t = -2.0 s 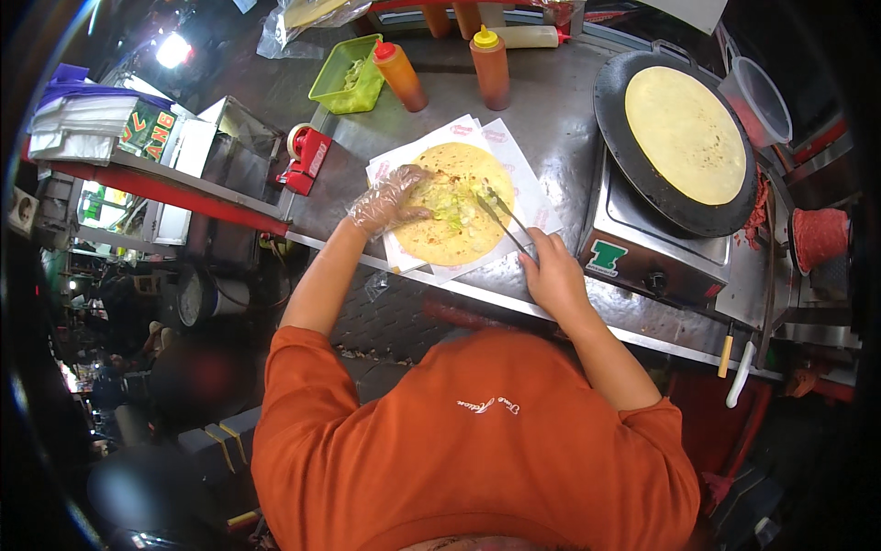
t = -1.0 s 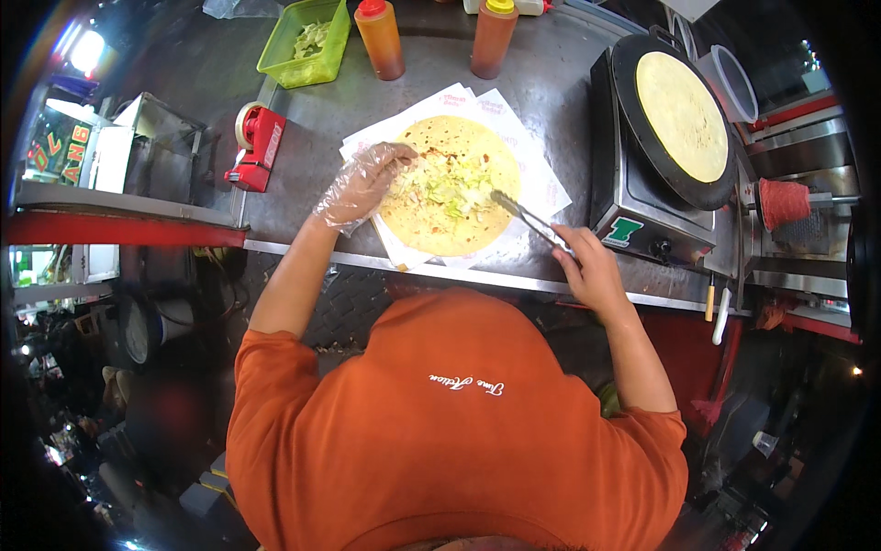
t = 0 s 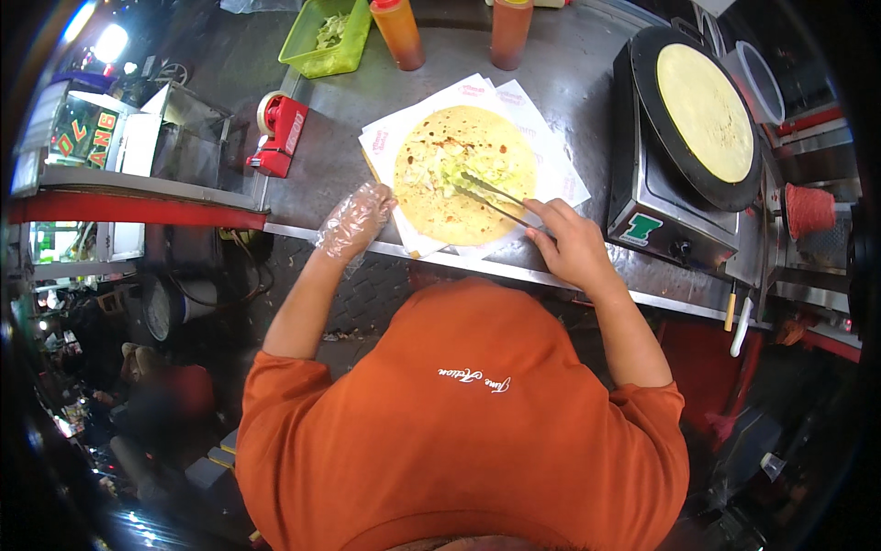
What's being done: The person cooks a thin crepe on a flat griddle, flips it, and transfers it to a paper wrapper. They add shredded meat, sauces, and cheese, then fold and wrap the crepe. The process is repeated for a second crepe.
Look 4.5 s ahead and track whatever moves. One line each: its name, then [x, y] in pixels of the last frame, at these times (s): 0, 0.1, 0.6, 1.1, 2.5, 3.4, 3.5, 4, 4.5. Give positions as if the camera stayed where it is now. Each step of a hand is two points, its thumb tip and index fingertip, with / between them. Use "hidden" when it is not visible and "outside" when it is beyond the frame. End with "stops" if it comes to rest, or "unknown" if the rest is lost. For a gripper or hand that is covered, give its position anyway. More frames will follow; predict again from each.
metal tongs: [501, 201] [494, 185] [583, 190] [748, 167] [493, 213] [538, 215] [544, 212] [667, 190] [749, 179]
portion of shredded red meat: hidden hidden [773, 202] [745, 165] [449, 198] [461, 199] [462, 198] [463, 198] [480, 202]
left hand: [396, 207]/[385, 199] [396, 194]/[387, 193] [311, 25]/[308, 19] [325, 34]/[305, 21] [455, 228]/[423, 148] [426, 200]/[421, 180] [437, 235]/[435, 215] [419, 199]/[405, 166] [445, 198]/[444, 189]
right hand: [532, 231]/[527, 202] [525, 226]/[522, 198] [593, 244]/[614, 214] [745, 186]/[743, 185] [531, 245]/[521, 214] [558, 247]/[560, 218] [568, 250]/[570, 223] [665, 241]/[686, 214] [741, 197]/[746, 186]

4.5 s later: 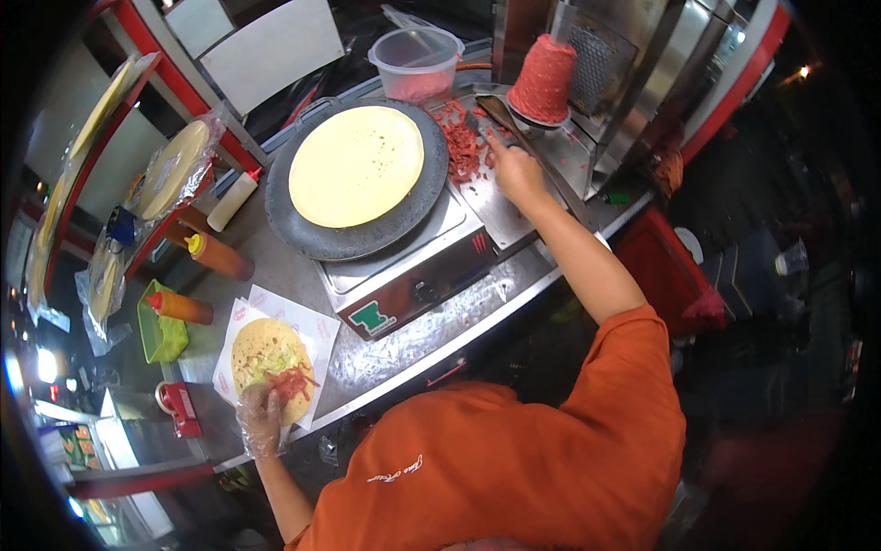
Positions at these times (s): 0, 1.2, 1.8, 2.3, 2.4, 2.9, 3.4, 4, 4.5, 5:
metal tongs: [483, 134] [250, 409] [275, 373] [271, 373] [275, 369] [445, 153] [468, 136] [485, 157] [362, 241] [362, 241]
red-capped orange sauce bottle: [180, 307] [180, 307] [180, 307] [180, 307] [180, 307] [180, 307] [180, 307] [180, 307] [180, 307] [237, 358]
portion of shredded red meat: [461, 142] [272, 389] [283, 381] [274, 387] [268, 387] [280, 386] [272, 390] stops
left hand: [271, 395]/[267, 390] [285, 407]/[240, 385] [260, 397]/[260, 385] [259, 386]/[259, 381] [251, 389]/[250, 384] [252, 393]/[243, 386] [297, 429]/[284, 422] [253, 415]/[247, 412] [263, 402]/[255, 395] [253, 396]/[223, 353]
right hand: [489, 157]/[489, 141] [304, 401]/[287, 385] [333, 373]/[327, 355] [304, 391]/[296, 372] [308, 389]/[299, 368] [507, 140]/[516, 126] [527, 145]/[525, 132] [528, 147]/[534, 136] [549, 179]/[550, 164] [246, 312]/[232, 329]

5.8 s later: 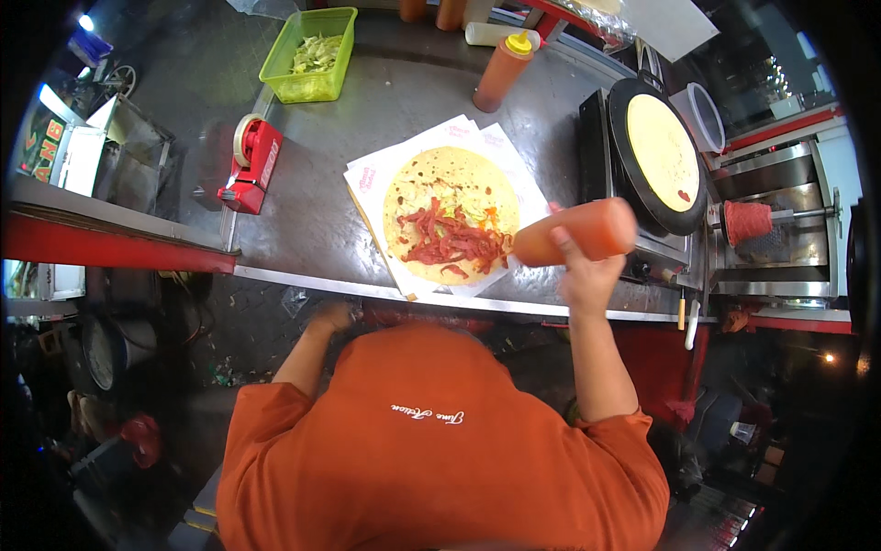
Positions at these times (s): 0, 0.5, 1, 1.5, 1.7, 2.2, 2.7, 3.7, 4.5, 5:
red-capped orange sauce bottle: [574, 234] [559, 224] [492, 195] [544, 196] [546, 207] [402, 71] [409, 66] stops
yellow-capped sauce bottle: [502, 73] [502, 73] [502, 73] [502, 73] [502, 73] [494, 63] [589, 210] [352, 95] stops
white mayonnaise bottle: [496, 36] [496, 36] [496, 36] [496, 36] [496, 36] [496, 36] [496, 36] [502, 38] [588, 198] [600, 192]
left hand: [357, 314]/[357, 311] [329, 327]/[324, 323] [348, 332]/[348, 329] [443, 321]/[460, 324] [475, 241]/[513, 270] [434, 72]/[381, 26] [453, 353]/[483, 307] [378, 107]/[337, 76] [380, 337]/[377, 319] [356, 318]/[352, 314]
right hand: [568, 216]/[595, 188] [561, 204]/[588, 179] [476, 171]/[498, 152] [525, 191]/[544, 176] [528, 205]/[544, 189] [462, 84]/[497, 57] [537, 206]/[569, 180] [497, 54]/[506, 29] [580, 187]/[595, 170] [582, 189]/[590, 181]

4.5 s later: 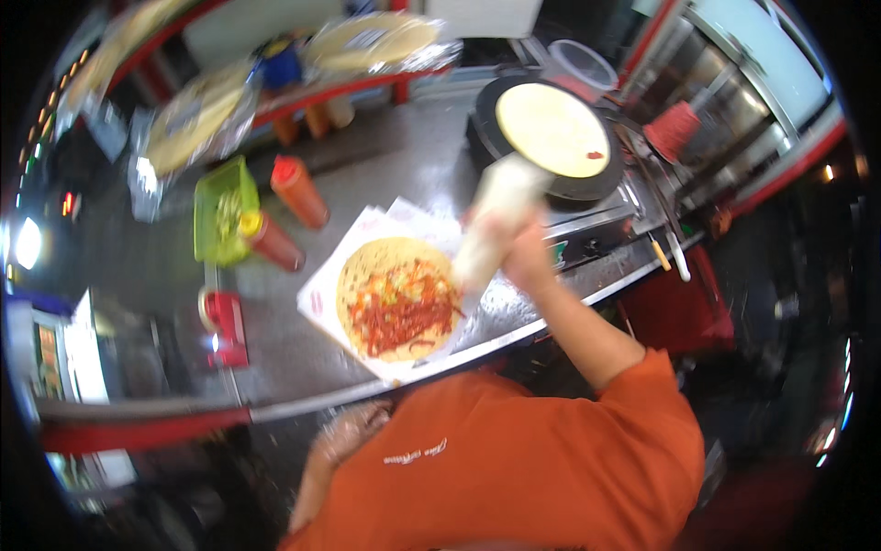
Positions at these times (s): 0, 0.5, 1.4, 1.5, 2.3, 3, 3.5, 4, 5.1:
metal tongs: [640, 189] [640, 189] [640, 189] [640, 189] [640, 189] [640, 189] [637, 181] [646, 160] [610, 54]
plain crepe: [553, 129] [553, 129] [553, 129] [553, 129] [553, 129] [553, 129] [553, 129] [553, 129] [531, 83]
white mayonnaise bottle: [496, 223] [507, 210] [434, 226] [424, 245] [431, 223] [409, 139] stops
left hand: [390, 423]/[384, 409] [379, 412]/[375, 409] [368, 435]/[367, 436] [369, 435]/[367, 436] [370, 433]/[366, 432] [258, 208]/[278, 207] [211, 102]/[205, 92] [197, 105]/[190, 109] [221, 351]/[218, 326]
right hand: [476, 222]/[486, 196] [485, 219]/[491, 207] [414, 223]/[422, 205] [404, 229]/[412, 212] [408, 231]/[413, 211] [387, 209]/[383, 197] [629, 184]/[638, 183] [649, 184]/[653, 179] [640, 87]/[628, 87]

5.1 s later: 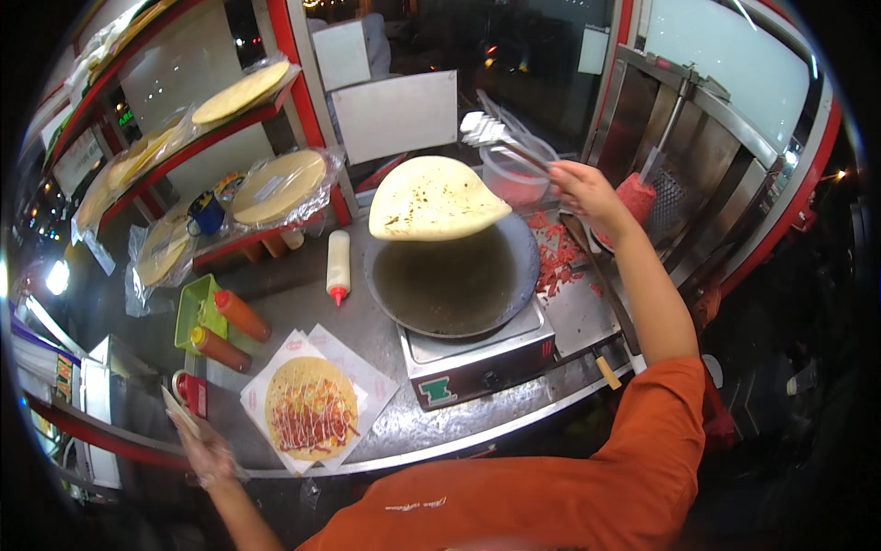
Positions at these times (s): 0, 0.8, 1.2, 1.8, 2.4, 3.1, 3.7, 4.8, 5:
metal tongs: [512, 145] [557, 304] stops
plain crepe: [434, 201] [432, 244] stops
cheese slice: [180, 410] [313, 392] [276, 399] [303, 413] [285, 405] [297, 422] [292, 402] [256, 392] [295, 414]
half slice of cheese: hidden hidden hidden hidden hidden hidden hidden [331, 357] [335, 377]
clear plastic cheese wrapper: [180, 410] [312, 390] [274, 400] [301, 411] [281, 404] [292, 417] [300, 400] [350, 366] [318, 396]
left hand: [172, 416]/[179, 400] [291, 373]/[298, 369] [265, 399]/[276, 388] [286, 406]/[301, 407] [268, 404]/[279, 406] [284, 418]/[292, 406] [287, 403]/[285, 396] [257, 409]/[259, 382] [275, 407]/[269, 379]
right hand: [557, 175]/[547, 178] [300, 384]/[302, 351] [278, 411]/[285, 404] [301, 407]/[314, 405] [300, 379]/[314, 361] [290, 408]/[288, 408] [303, 397]/[295, 383] [358, 375]/[346, 356] [334, 393]/[318, 374]

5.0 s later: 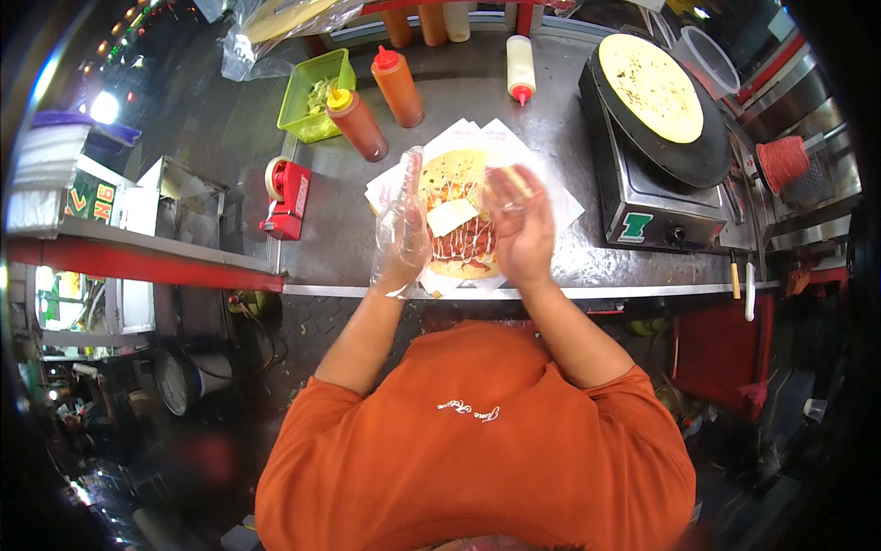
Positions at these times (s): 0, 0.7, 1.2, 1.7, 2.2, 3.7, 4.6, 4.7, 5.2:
crepe with fillings: [465, 214] [465, 214] [465, 214] [473, 212] [475, 192] [480, 239] [465, 236] stops
half slice of cheese: [515, 182] [499, 214] [499, 214] [499, 214] hidden hidden hidden hidden hidden
clear plastic cheese wrapper: [512, 196] [563, 333] hidden hidden hidden hidden hidden hidden hidden
left hand: [444, 201]/[428, 167] [438, 185]/[426, 160] [405, 221]/[403, 224] [418, 242]/[429, 223] [440, 214]/[451, 192] [452, 265]/[465, 236] [430, 267]/[449, 241] [431, 268]/[449, 243] [433, 276]/[446, 241]
right hand: [542, 195]/[516, 169] [576, 319]/[560, 321] [507, 331]/[508, 329] [456, 128]/[473, 113] [453, 131]/[463, 128] [453, 289]/[452, 275] [463, 266]/[458, 256] [459, 268]/[453, 252] [462, 265]/[452, 248]

